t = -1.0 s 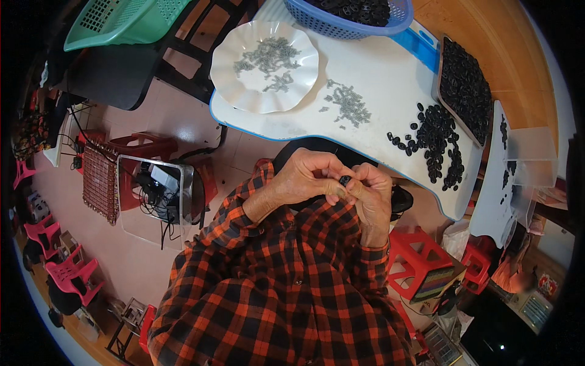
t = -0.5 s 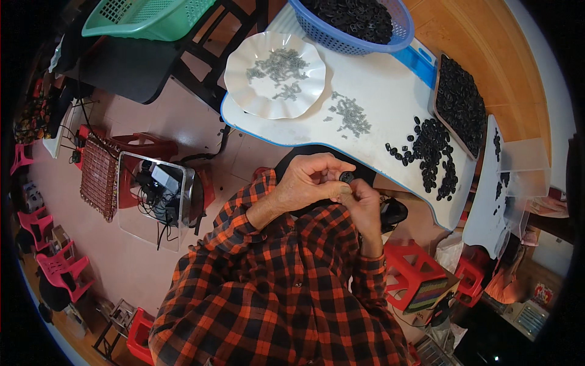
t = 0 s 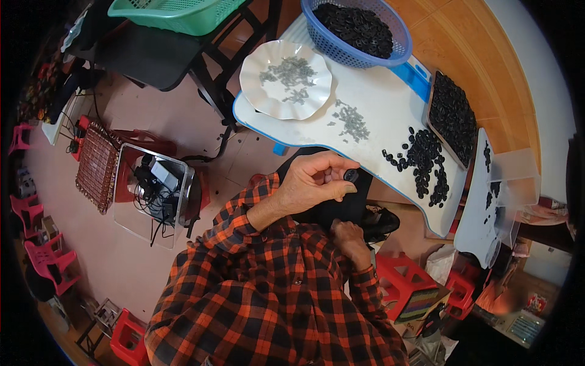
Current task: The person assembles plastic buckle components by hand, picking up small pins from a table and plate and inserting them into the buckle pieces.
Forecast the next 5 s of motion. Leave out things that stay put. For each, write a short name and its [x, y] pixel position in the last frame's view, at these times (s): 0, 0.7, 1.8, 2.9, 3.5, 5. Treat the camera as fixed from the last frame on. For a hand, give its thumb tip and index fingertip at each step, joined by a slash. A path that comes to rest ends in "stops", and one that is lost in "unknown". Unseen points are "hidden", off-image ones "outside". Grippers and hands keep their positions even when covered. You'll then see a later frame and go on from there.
black oval plastic buckle: [351, 175] [345, 175] [334, 174] hidden hidden [350, 180]
left hand: [350, 190]/[358, 167] [344, 187]/[350, 166] [334, 179]/[339, 171] [259, 135]/[258, 137] [307, 156]/[303, 154] [347, 177]/[347, 175]
right hand: [335, 234]/[334, 230] [355, 190]/[353, 188] [343, 175]/[341, 181] [333, 188]/[334, 192] [326, 187]/[331, 183] [354, 183]/[357, 181]

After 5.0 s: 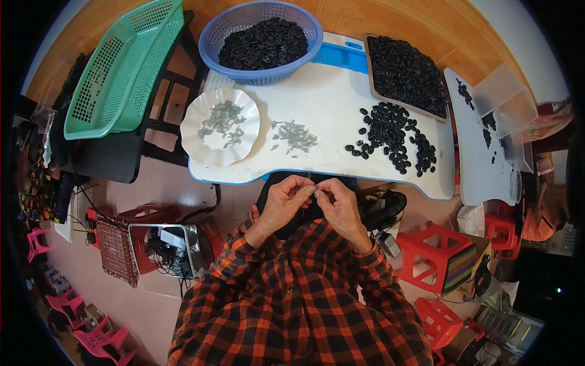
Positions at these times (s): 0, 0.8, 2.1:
black oval plastic buckle: [314, 190] [321, 188] [347, 179]
small gray pin: hidden [320, 189] [342, 176]
left hand: [310, 188]/[312, 185] [314, 185]/[318, 187] [340, 171]/[338, 168]
right hand: [319, 191]/[321, 188] [327, 189]/[326, 183] [348, 181]/[348, 180]

